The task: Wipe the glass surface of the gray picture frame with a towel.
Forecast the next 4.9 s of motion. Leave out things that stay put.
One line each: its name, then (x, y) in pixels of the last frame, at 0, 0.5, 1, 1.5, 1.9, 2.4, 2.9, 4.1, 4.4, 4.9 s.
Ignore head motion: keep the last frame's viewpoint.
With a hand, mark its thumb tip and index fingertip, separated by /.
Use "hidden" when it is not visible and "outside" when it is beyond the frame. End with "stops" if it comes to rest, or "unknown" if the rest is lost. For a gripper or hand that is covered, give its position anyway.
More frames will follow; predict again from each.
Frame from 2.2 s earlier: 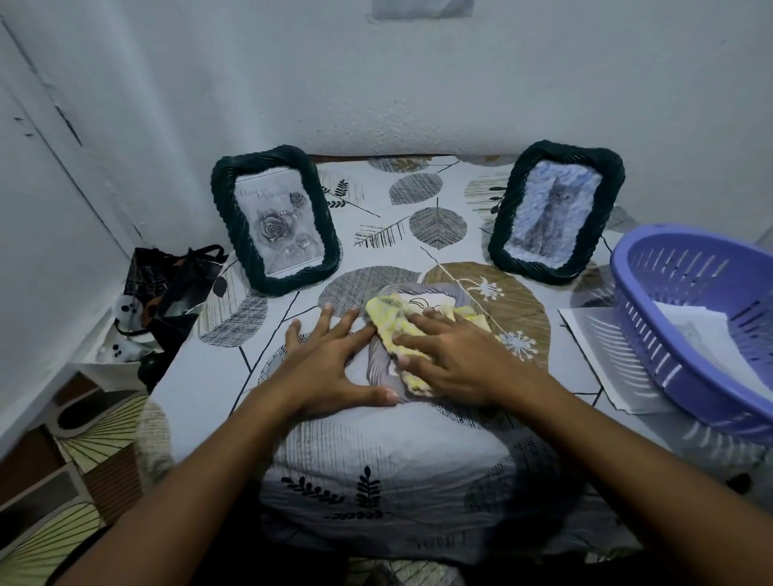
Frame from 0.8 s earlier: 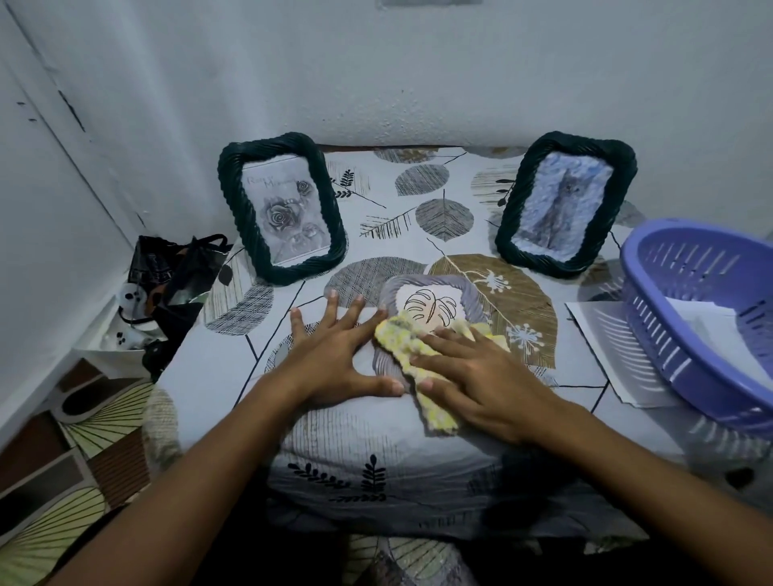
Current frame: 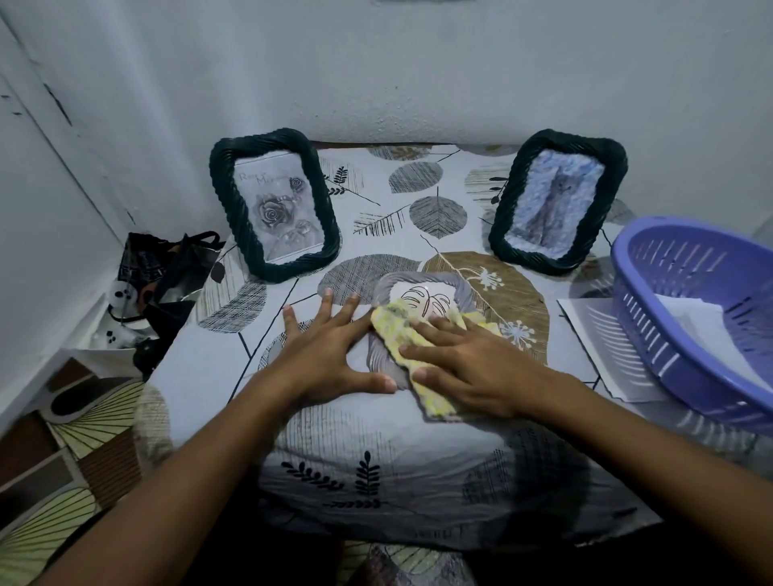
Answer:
yellow knitted towel: (426, 354) (426, 341) (448, 363) (469, 302) (474, 341) (482, 346) (459, 313) (237, 354) (238, 345) (238, 345)
left hand: (397, 385)/(381, 301) (398, 389)/(380, 300) (396, 387)/(380, 299) (397, 386)/(381, 298) (396, 387)/(380, 300) (396, 385)/(379, 300) (386, 313)/(391, 316) (256, 334)/(207, 306) (351, 298)/(317, 264) (422, 311)/(392, 288)
right hand: (414, 367)/(396, 339) (388, 346)/(383, 320) (432, 372)/(415, 353) (442, 305)/(440, 284) (449, 349)/(439, 326) (462, 400)/(458, 348) (492, 295)/(457, 258) (287, 344)/(309, 326) (424, 297)/(436, 299) (465, 323)/(472, 330)

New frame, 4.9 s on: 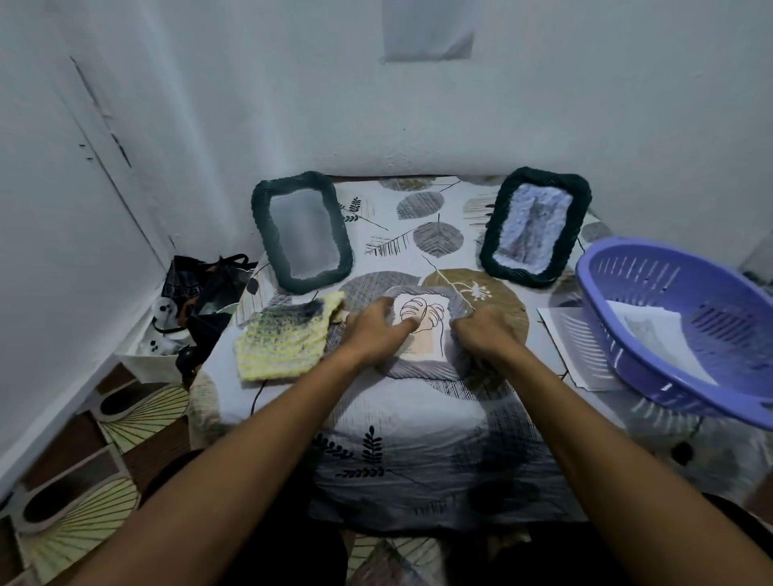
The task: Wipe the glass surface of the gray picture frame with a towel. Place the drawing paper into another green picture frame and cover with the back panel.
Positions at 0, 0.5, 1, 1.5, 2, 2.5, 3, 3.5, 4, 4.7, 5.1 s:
gray picture frame with leaf drawing: (423, 331) (435, 307) (431, 260) (416, 221) (419, 213) stops
green picture frame: (535, 227) (535, 227) (535, 227) (535, 227) (535, 227) (535, 227) (535, 227) (535, 227) (534, 229) (451, 231) (416, 270)
cat picture with blue background: (533, 228) (533, 228) (533, 228) (533, 228) (533, 228) (533, 228) (533, 228) (533, 228) (531, 230) (449, 233) (414, 270)
left hand: (418, 316)/(395, 298) (387, 297)/(378, 282) (380, 255)/(398, 262) (377, 217)/(400, 220) (385, 210)/(404, 214) (384, 208)/(401, 214) (387, 206)/(404, 215) (411, 162)/(400, 155) (521, 184)/(498, 205) (405, 207)/(410, 204) (370, 261)/(371, 247)
right hand: (454, 326)/(463, 334) (469, 310)/(476, 300) (469, 268)/(473, 257) (451, 231)/(455, 220) (452, 226)/(447, 221) (451, 228)/(448, 222) (451, 228)/(449, 224) (509, 179)/(519, 180) (566, 200)/(577, 216) (496, 220)/(487, 193) (452, 278)/(464, 229)

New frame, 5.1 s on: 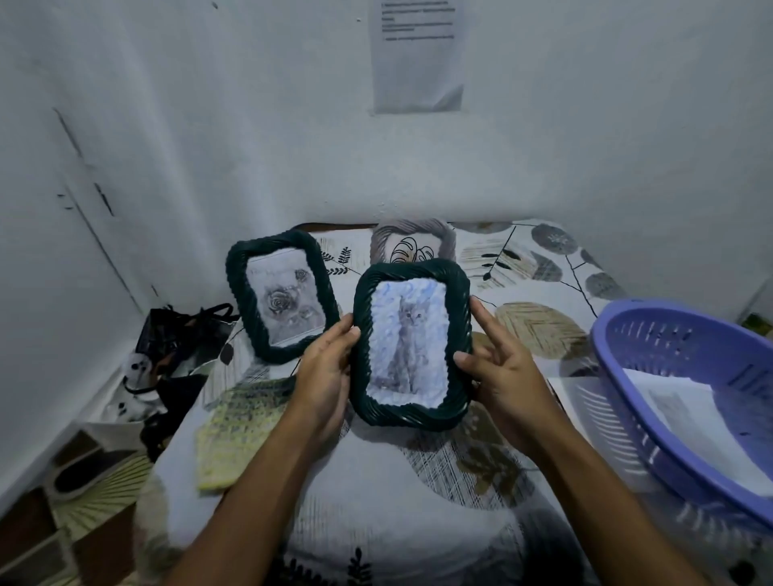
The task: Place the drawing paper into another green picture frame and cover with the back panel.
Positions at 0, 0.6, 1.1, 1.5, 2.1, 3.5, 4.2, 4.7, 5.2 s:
green picture frame: (411, 344) (415, 360) (412, 382) (418, 404) (419, 419) (423, 430) stops
brown cardboard back panel: hidden hidden (414, 358) (418, 401) (419, 414) (423, 425) stops
left hand: (356, 336)/(358, 316) (410, 338)/(406, 329) (393, 355)/(393, 347) (367, 362)/(379, 356) (359, 381)/(366, 380) (386, 364)/(375, 371) (382, 367)/(367, 379) (387, 455)/(361, 426) (393, 467)/(365, 430)
right hand: (452, 358)/(464, 299) (420, 385)/(412, 371) (400, 397)/(403, 360) (462, 364)/(457, 349) (466, 397)/(457, 394) (446, 364)/(460, 376) (448, 371)/(457, 370) (455, 461)/(468, 443) (453, 470)/(464, 440)

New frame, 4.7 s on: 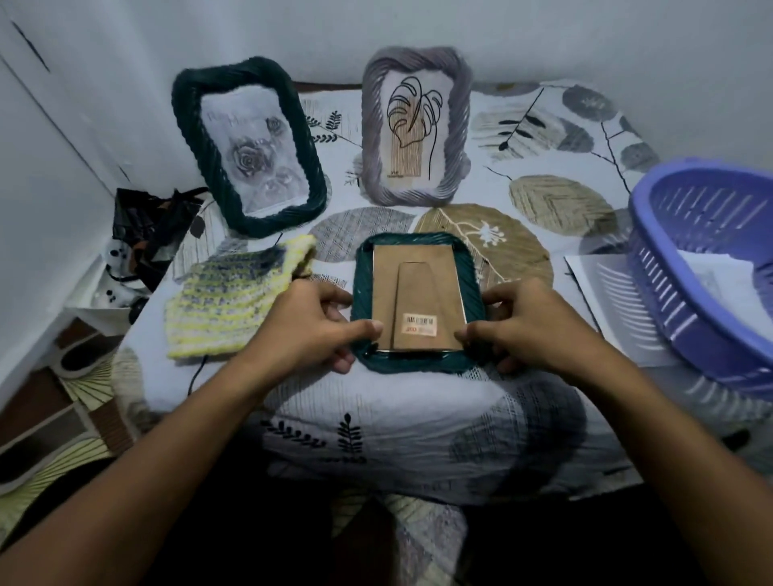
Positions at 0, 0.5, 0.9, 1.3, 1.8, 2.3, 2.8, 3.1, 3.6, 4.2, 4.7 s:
left hand: (379, 326)/(351, 299) (385, 338)/(355, 303) (377, 333)/(355, 306) (370, 335)/(355, 306) (368, 337)/(353, 308) (365, 265)/(356, 250) (349, 271)/(349, 251) (350, 272)/(350, 251) (352, 271)/(352, 250) (362, 248)/(362, 243) (355, 238)/(358, 239)
right hand: (454, 333)/(470, 315) (451, 341)/(465, 313) (456, 336)/(468, 309) (465, 332)/(471, 302) (471, 331)/(471, 304) (463, 272)/(468, 268) (465, 274)/(460, 264) (428, 271)/(432, 272) (409, 280)/(418, 265) (430, 262)/(418, 254) (430, 262)/(416, 257)

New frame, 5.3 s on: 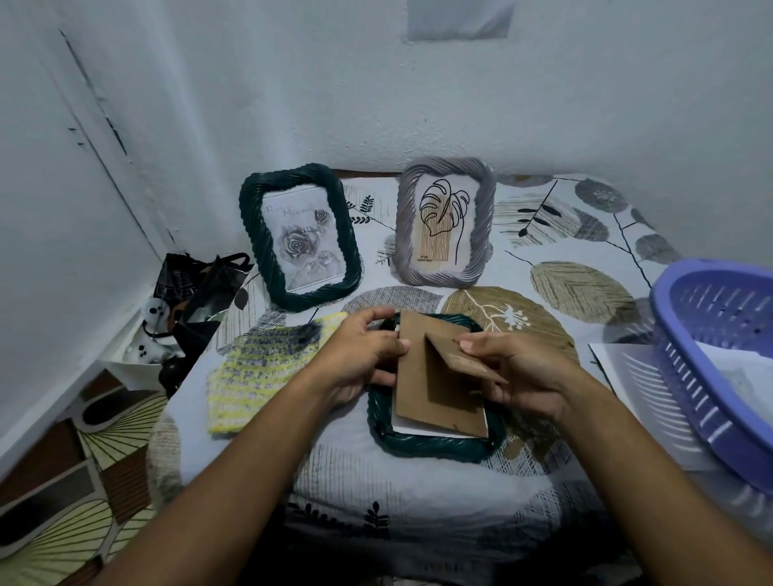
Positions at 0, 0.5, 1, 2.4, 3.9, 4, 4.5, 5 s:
brown cardboard back panel: (440, 373) (439, 369) (458, 358) (555, 387) (574, 408) stops
cat picture with blue background: hidden hidden (470, 398) (470, 398) (470, 398) (467, 390) (464, 385) (520, 343)
left hand: (407, 347)/(402, 314) (402, 351)/(408, 332) (408, 332)/(411, 324) (480, 452)/(452, 389) (439, 458)/(437, 361) (437, 464)/(437, 363) (436, 465)/(443, 362) (435, 330)/(411, 300)
right hand: (459, 349)/(446, 343) (486, 341)/(480, 342) (487, 354)/(480, 339) (575, 366)/(573, 349) (468, 377)/(469, 364) (460, 376)/(466, 377) (452, 366)/(472, 376) (503, 328)/(517, 342)

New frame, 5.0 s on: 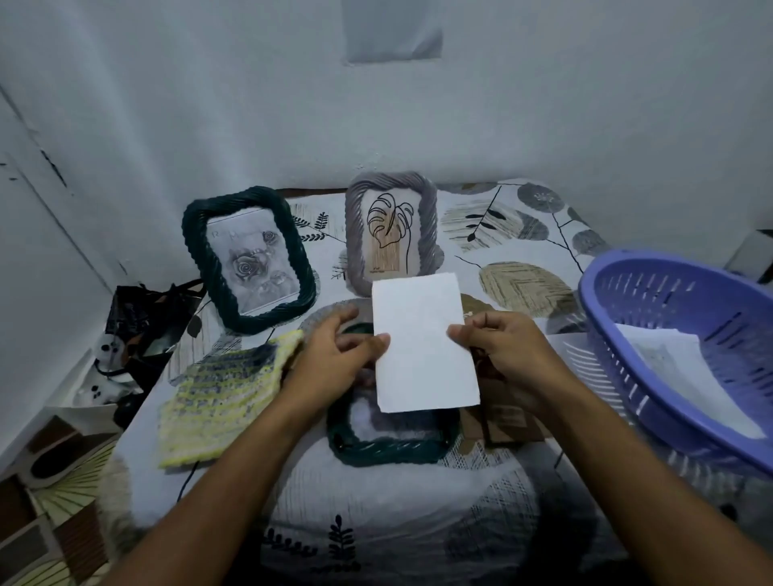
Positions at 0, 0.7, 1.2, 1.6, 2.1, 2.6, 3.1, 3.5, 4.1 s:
cat picture with blue background: (423, 343) (566, 365) (595, 371) (585, 402) stops
pale cat sketch paper: (684, 375) (684, 375) (684, 375) (684, 375) (688, 379) (671, 373) (679, 341) (712, 294) (461, 292)
purple plastic basket: (691, 360) (763, 365) (745, 358) (718, 364) (690, 361) stops
left hand: (385, 338)/(362, 311) (522, 368)/(517, 339) (573, 379)/(562, 348) (572, 374)/(554, 354) (619, 333)/(578, 317) (618, 338)/(583, 322) (620, 335)/(585, 321) (614, 304)/(599, 285) (420, 259)/(454, 270)
right hand: (447, 330)/(461, 342) (591, 333)/(599, 330) (597, 314)/(615, 319) (571, 334)/(587, 335) (673, 366)/(726, 359) (696, 380)/(718, 377) (727, 334)/(731, 344) (715, 260)/(722, 275) (450, 253)/(448, 286)

